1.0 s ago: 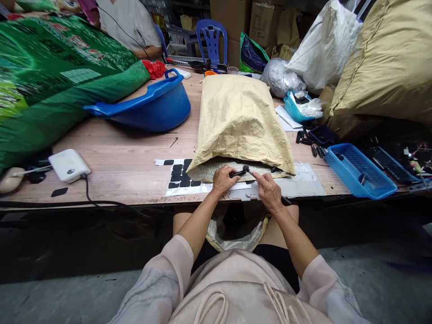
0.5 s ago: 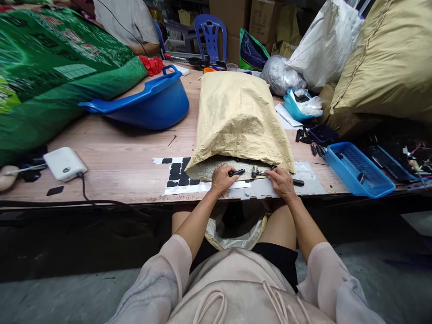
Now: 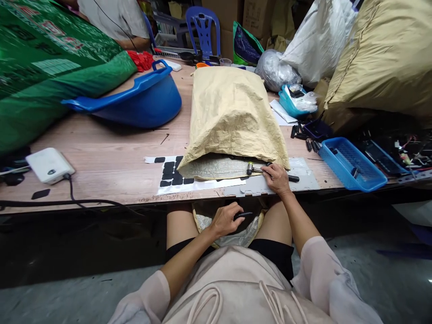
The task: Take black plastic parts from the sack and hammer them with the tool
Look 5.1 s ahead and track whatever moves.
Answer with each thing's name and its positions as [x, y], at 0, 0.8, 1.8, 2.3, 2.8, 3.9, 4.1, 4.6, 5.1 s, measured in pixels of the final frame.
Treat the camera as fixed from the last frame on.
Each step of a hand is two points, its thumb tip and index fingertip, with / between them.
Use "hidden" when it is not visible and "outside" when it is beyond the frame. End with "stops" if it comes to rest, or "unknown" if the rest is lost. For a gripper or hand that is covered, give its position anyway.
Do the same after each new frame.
small hammer with black handle: [272, 174] [271, 174] [272, 174] [265, 179] [261, 182] [274, 175] stops
black plastic part: hidden [229, 154] [235, 170] [234, 171] [233, 170] [235, 170] [241, 185] [238, 215] hidden
left hand: [241, 217]/[243, 214] [236, 155]/[228, 152] [235, 173]/[235, 170] [236, 174]/[236, 171] [237, 173]/[237, 171] [236, 172]/[235, 170] [242, 188]/[241, 186] [239, 217]/[241, 213] [228, 156]/[224, 155]
right hand: [264, 172]/[260, 169] [263, 172]/[260, 169] [263, 172]/[260, 168] [258, 171]/[254, 167] [253, 177]/[245, 170] [265, 172]/[261, 168] stops

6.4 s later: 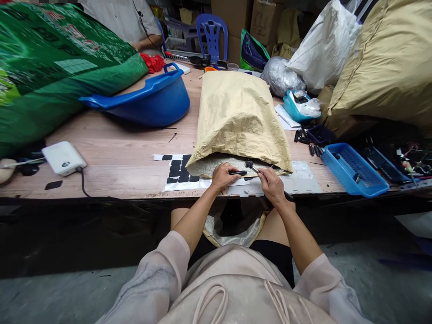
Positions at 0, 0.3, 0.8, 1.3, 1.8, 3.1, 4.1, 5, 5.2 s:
small hammer with black handle: [269, 181] [264, 183] [267, 184] [278, 177] [277, 177] [276, 177] [277, 176] [263, 179] [260, 183]
left hand: [239, 175]/[238, 172] [239, 175]/[240, 172] [239, 175]/[240, 172] [238, 175]/[239, 172] [238, 174]/[237, 172] [245, 167]/[242, 165] [238, 175]/[236, 171] stops
right hand: [260, 173]/[255, 170] [254, 177]/[248, 170] [258, 177]/[251, 171] [268, 171]/[264, 169] [267, 172]/[264, 168] [265, 173]/[263, 170] [266, 173]/[264, 170] [253, 171]/[248, 166] [248, 174]/[244, 169]

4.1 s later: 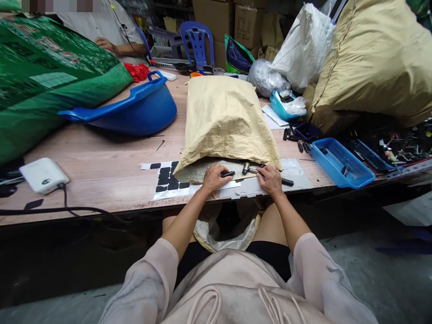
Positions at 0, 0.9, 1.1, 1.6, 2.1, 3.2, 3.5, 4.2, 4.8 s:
small hammer with black handle: [269, 176] [255, 180] [252, 184] [260, 180] [265, 176] stops
black plastic part: [227, 174] [229, 173] [227, 173] [229, 173] [228, 175] [228, 210] hidden hidden hidden
left hand: [230, 177]/[228, 174] [230, 177]/[229, 174] [231, 177]/[228, 175] [230, 177]/[229, 174] [229, 178]/[228, 175] [234, 218]/[232, 218] [236, 215]/[237, 213] [217, 155]/[212, 159] [217, 163]/[213, 162]
right hand: [258, 173]/[256, 170] [243, 172]/[238, 168] [240, 176]/[235, 171] [249, 173]/[244, 167] [253, 172]/[251, 170] stops

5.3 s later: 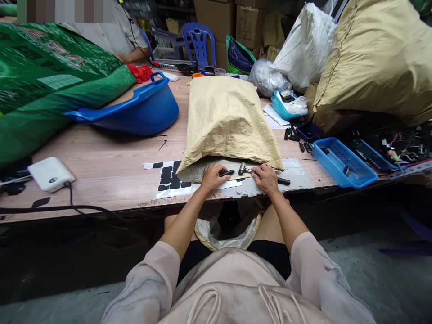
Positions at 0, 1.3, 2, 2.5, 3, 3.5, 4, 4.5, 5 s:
small hammer with black handle: [265, 176] [256, 183] [265, 175] [265, 176] [265, 175] [265, 176] stops
pale yellow woven sack: [227, 126] [227, 126] [227, 126] [227, 126] [227, 126] [227, 126] [227, 126] [227, 120] [226, 117]
black plastic part: [226, 173] [227, 172] [227, 173] [226, 172] [237, 190] hidden hidden hidden hidden
left hand: [228, 176]/[227, 173] [230, 175]/[230, 172] [229, 175]/[229, 173] [229, 173]/[228, 173] [237, 194]/[239, 191] [232, 228]/[233, 224] [213, 157]/[214, 151] [230, 122]/[226, 112] [238, 131]/[238, 125]
right hand: [253, 173]/[251, 170] [245, 175]/[239, 170] [254, 171]/[251, 169] [253, 172]/[251, 170] [253, 172]/[251, 170] [253, 172]/[251, 170] [252, 172]/[251, 170] stops

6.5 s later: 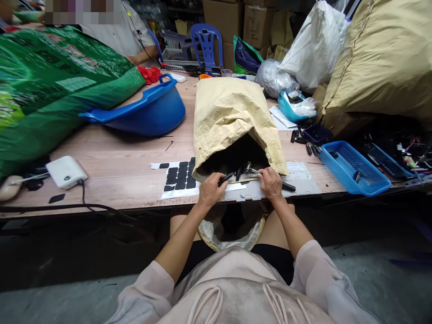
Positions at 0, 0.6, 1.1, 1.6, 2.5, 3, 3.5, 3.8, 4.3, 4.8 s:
small hammer with black handle: [270, 178] [264, 194] [259, 198] [264, 197] [277, 184] [276, 184] [276, 184] [276, 184] [264, 193] [266, 192]
black plastic part: [225, 178] [232, 186] [233, 185] [233, 184] [234, 198] [235, 206] hidden hidden hidden hidden
black plastic part: hidden hidden hidden hidden [238, 174] [238, 174] [239, 174] [235, 183] stops
left hand: [226, 181]/[226, 179] [234, 189]/[234, 185] [234, 188]/[234, 184] [234, 188]/[235, 184] [236, 201]/[236, 198] [239, 204]/[237, 201] [238, 176]/[237, 175] [235, 186]/[235, 182] stops
right hand: [259, 173]/[257, 172] [255, 186]/[250, 179] [248, 190]/[241, 183] [254, 189]/[247, 181] [264, 181]/[261, 178] [263, 181]/[261, 178] [263, 182]/[260, 179] [264, 180]/[261, 178] [253, 184]/[246, 178] [254, 186]/[247, 180]

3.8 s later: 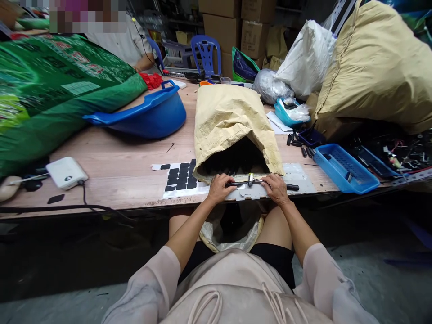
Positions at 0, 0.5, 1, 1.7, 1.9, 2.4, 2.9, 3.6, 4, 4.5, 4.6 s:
small hammer with black handle: [274, 184] [262, 192] [264, 192] [273, 181] [272, 181] [272, 181] [272, 181] [273, 181] [273, 181] [270, 181] [268, 183]
black plastic part: [234, 184] [234, 185] [234, 184] [234, 185] [234, 187] [235, 219] hidden hidden hidden hidden hidden
black plastic part: hidden hidden hidden hidden hidden hidden [229, 169] [231, 179] [233, 180] [236, 183] [235, 183]
left hand: [234, 187]/[234, 183] [236, 188]/[236, 183] [236, 188]/[236, 184] [236, 188]/[235, 184] [237, 191]/[236, 187] [237, 225]/[238, 221] [231, 172]/[231, 168] [232, 185]/[231, 176] [231, 185]/[232, 180] [236, 186]/[236, 182] [236, 187]/[236, 182]
right hand: [262, 181]/[259, 180] [252, 185]/[246, 179] [253, 186]/[246, 180] [261, 179]/[258, 177] [261, 179]/[258, 177] [260, 179]/[258, 177] [260, 179]/[257, 177] [260, 179]/[257, 177] [261, 179]/[258, 178] [261, 178]/[256, 174] [258, 179]/[253, 174]

